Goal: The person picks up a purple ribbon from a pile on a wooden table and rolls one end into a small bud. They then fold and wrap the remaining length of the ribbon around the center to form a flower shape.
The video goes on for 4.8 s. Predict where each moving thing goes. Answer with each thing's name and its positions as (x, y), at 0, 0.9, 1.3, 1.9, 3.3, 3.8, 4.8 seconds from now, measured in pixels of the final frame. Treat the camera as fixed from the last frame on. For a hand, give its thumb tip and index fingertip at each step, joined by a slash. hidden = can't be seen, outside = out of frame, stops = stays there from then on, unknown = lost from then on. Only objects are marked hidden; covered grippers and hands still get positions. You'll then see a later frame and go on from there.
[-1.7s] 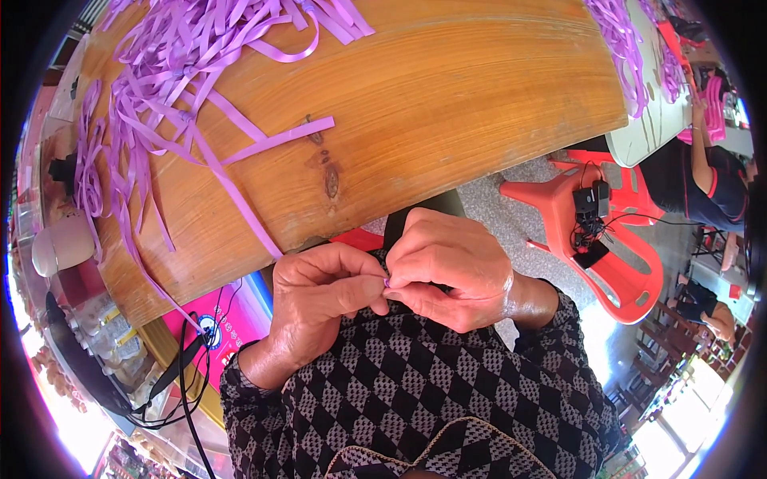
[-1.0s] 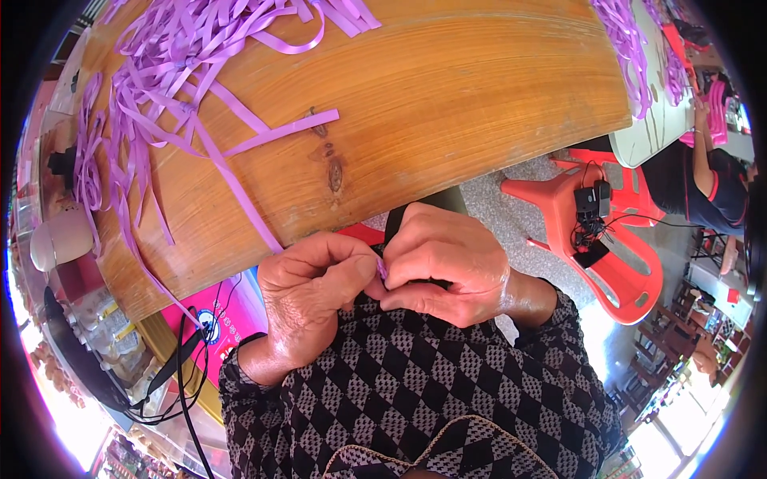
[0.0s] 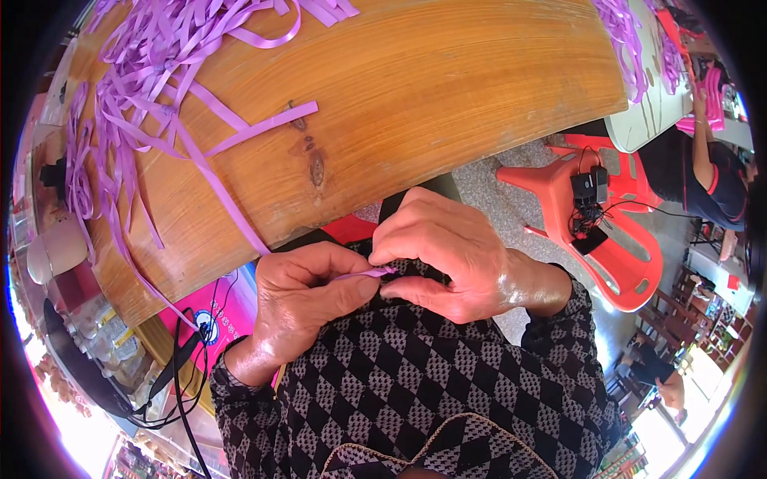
right hand: (389, 281)/(386, 259) (386, 286)/(393, 277) (399, 280)/(392, 250) (405, 260)/(394, 248) (410, 250)/(405, 244) (402, 257)/(397, 255) (396, 258)/(384, 252)

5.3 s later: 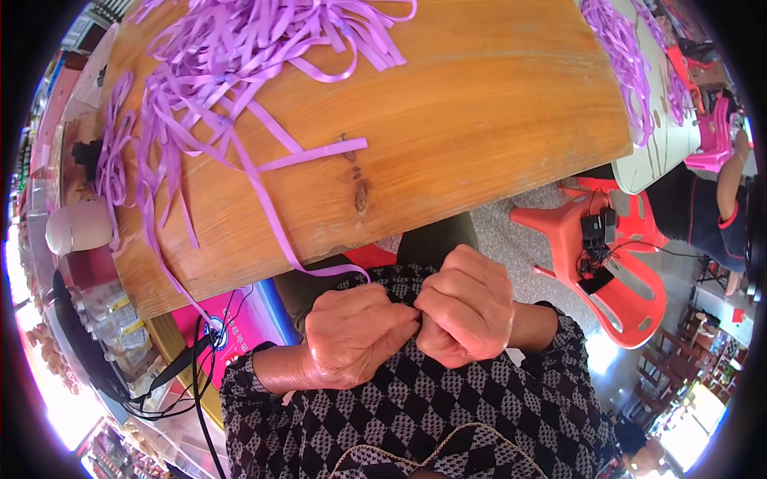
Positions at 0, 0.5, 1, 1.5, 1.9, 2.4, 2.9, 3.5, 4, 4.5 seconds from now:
purple ribbon: (418, 314) (243, 303) (154, 252) hidden hidden hidden hidden hidden hidden hidden
purple ribbon: (309, 154) (309, 154) (324, 99) (214, 170) (400, 192) (379, 228) (370, 240) (363, 243) (367, 246) (366, 237)
left hand: (414, 323)/(411, 318) (120, 329)/(134, 321) (87, 199)/(92, 193) (399, 216)/(390, 175) (340, 217)/(336, 224) (365, 216)/(381, 223) (383, 258)/(380, 244) (354, 247)/(351, 232) (350, 237)/(359, 241) (362, 239)/(364, 235)
right hand: (439, 297)/(429, 294) (354, 319)/(329, 274) (476, 70)/(471, 69) (406, 189)/(400, 182) (477, 168)/(481, 162) (404, 246)/(395, 233) (387, 228)/(385, 218) (366, 268)/(368, 227) (383, 273)/(384, 236) (386, 257)/(386, 243)

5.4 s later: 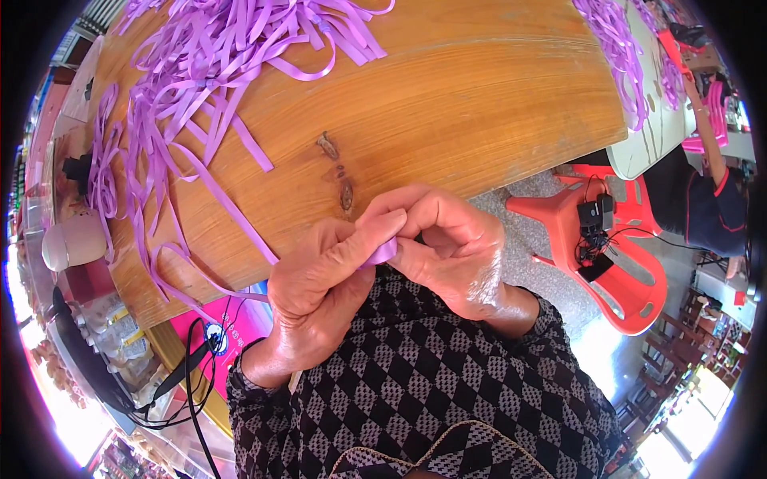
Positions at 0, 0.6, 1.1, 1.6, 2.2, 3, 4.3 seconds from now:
purple ribbon: (382, 251) (382, 253) (380, 258) (405, 277) (412, 282) (413, 280) (418, 274)
left hand: (369, 269)/(392, 218) (356, 283)/(351, 258) (381, 263)/(378, 232) (397, 291)/(400, 280) (404, 288)/(405, 275) (406, 283)/(407, 277) (408, 284)/(411, 273)
right hand: (384, 249)/(393, 243) (410, 247)/(417, 238) (407, 273)/(412, 265) (419, 273)/(427, 261) (421, 283)/(433, 269) (417, 288)/(429, 272) (434, 261)/(430, 263)

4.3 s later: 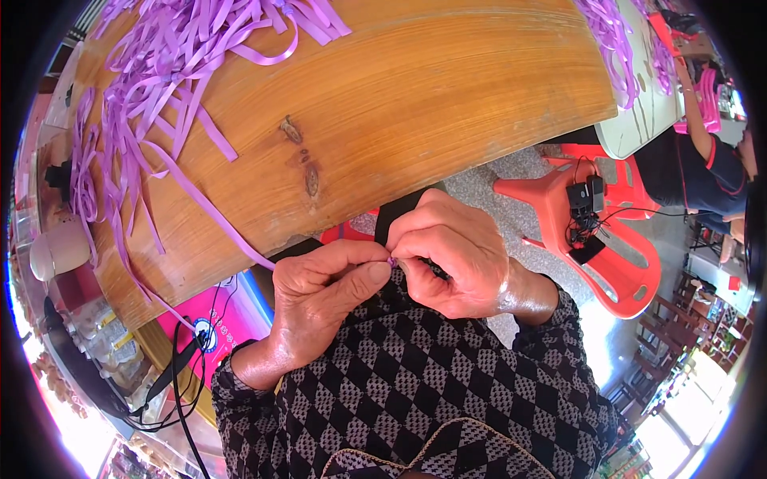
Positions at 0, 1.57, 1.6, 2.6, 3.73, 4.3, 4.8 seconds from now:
purple ribbon: (392, 261) (388, 265) (388, 265) (389, 278) (390, 301) (390, 288) (375, 276)
left hand: (382, 272)/(386, 260) (380, 265)/(380, 265) (378, 265)/(379, 267) (376, 284)/(373, 278) (381, 308)/(372, 300) (382, 295)/(376, 292) (360, 283)/(354, 276)
right hand: (409, 246)/(403, 248) (388, 279)/(381, 242) (388, 282)/(381, 245) (396, 290)/(393, 271) (409, 282)/(398, 283) (411, 280)/(397, 276) (408, 282)/(394, 254)

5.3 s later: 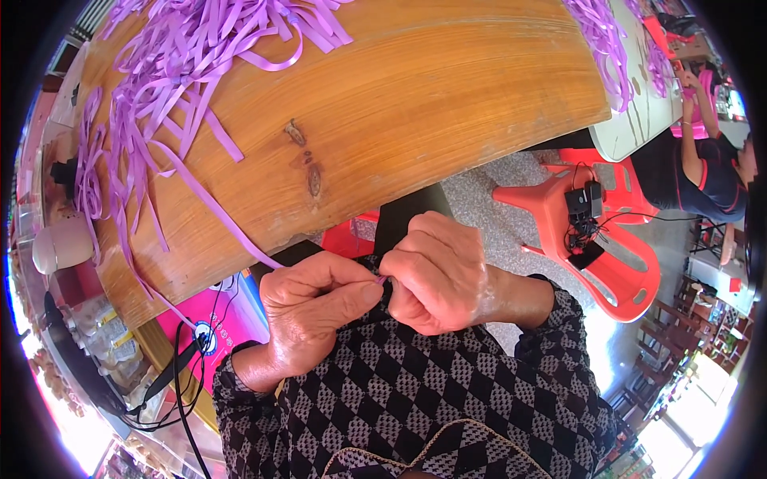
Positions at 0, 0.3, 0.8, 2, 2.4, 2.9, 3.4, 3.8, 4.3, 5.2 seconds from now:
purple ribbon: (381, 280) (383, 269) (388, 274) (376, 216) (324, 231) (323, 231) (321, 171) (322, 150) (321, 136) (309, 174)
right hand: (410, 263)/(393, 260) (407, 263)/(396, 249) (411, 255)/(409, 260) (517, 158)/(518, 161) (400, 217)/(398, 145) (340, 243)/(333, 213) (496, 130)/(494, 118) (576, 116)/(574, 105) (593, 107)/(590, 102) (601, 77)/(590, 74)

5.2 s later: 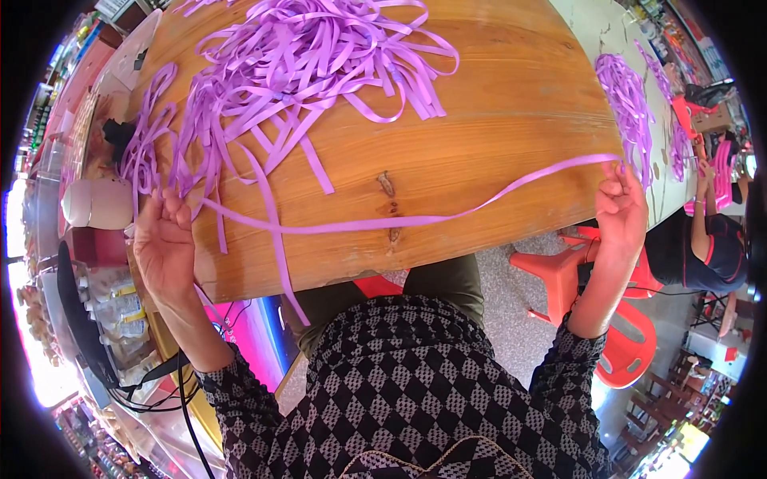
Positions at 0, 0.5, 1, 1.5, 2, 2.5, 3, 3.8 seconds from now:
purple ribbon: (395, 222) (384, 186) (400, 194) (367, 185) (412, 193) (373, 232) (381, 236) (370, 303)
left hand: (149, 204)/(155, 186) (149, 223)/(156, 204) (211, 234)/(225, 231) (213, 239)/(223, 229) (228, 261)/(227, 245) (119, 226)/(122, 212) (108, 227)/(111, 213) (122, 246)/(132, 233)
right hand: (627, 168)/(618, 164) (633, 171)/(625, 163) (307, 252)/(288, 203) (313, 279)/(314, 265) (294, 273)/(280, 255) (514, 247)/(515, 236) (578, 245)/(574, 242) (561, 262)/(555, 267)

